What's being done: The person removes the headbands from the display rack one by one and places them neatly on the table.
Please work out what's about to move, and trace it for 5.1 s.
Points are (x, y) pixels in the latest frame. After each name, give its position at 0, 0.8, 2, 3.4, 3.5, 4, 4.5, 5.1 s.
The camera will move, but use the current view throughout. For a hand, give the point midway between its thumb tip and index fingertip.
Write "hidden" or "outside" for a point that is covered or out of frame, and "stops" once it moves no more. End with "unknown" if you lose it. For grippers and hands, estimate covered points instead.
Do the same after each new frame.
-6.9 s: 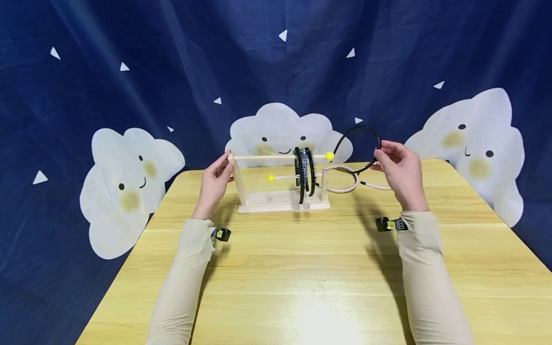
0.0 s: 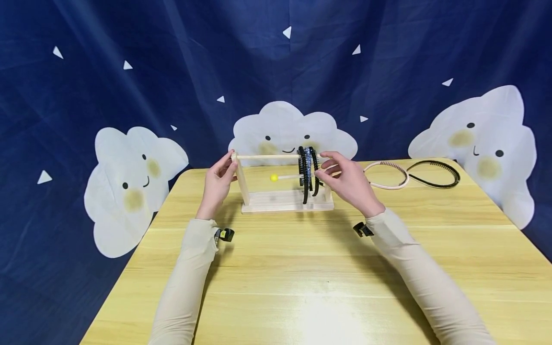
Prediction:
thick black toothed headband: (315, 172) (316, 172) (327, 157) (402, 151) (407, 149) (444, 171) (455, 182) (450, 202)
right hand: (316, 164) (315, 165) (339, 151) (401, 144) (403, 150) (422, 178) (431, 194) (432, 214)

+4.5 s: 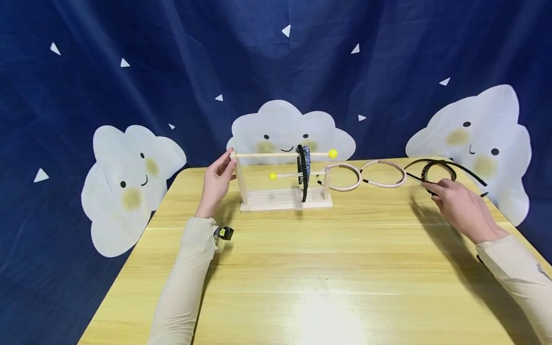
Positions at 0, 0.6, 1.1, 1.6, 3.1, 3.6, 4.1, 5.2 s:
thick black toothed headband: (452, 180) (447, 200) stops
blue rhinestone headband: (306, 168) (306, 168) (306, 168) (306, 168) (306, 168) (306, 168) (307, 167) (332, 166)
right hand: (429, 192) (429, 212) (431, 215) (434, 214) (342, 176) (313, 160) (306, 158) (337, 158)

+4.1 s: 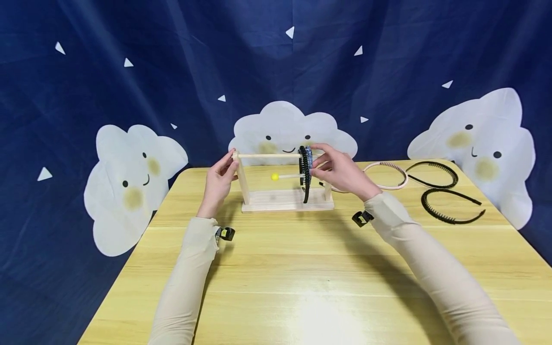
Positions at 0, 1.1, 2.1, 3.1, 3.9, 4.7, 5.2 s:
blue rhinestone headband: (309, 168) (334, 168) (371, 151) (411, 188) (396, 208) stops
right hand: (309, 159) (339, 160) (391, 152) (408, 200) (389, 217) (385, 219) (380, 219)

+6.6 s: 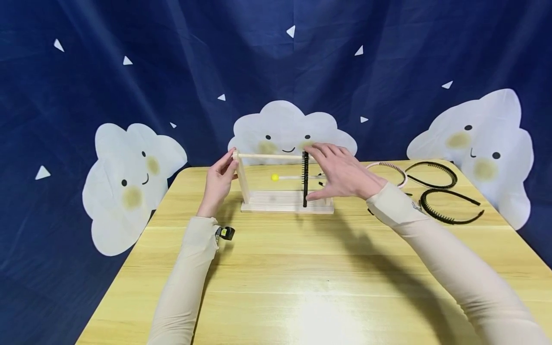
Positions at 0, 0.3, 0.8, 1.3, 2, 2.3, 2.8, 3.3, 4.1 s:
black comb headband: (305, 178) (305, 178) (304, 176) (309, 173) (330, 158) (341, 156) (371, 159) (372, 198) (353, 214)
right hand: (304, 173) (301, 173) (300, 172) (304, 170) (328, 156) (339, 154) (366, 160) (360, 202) (343, 217)

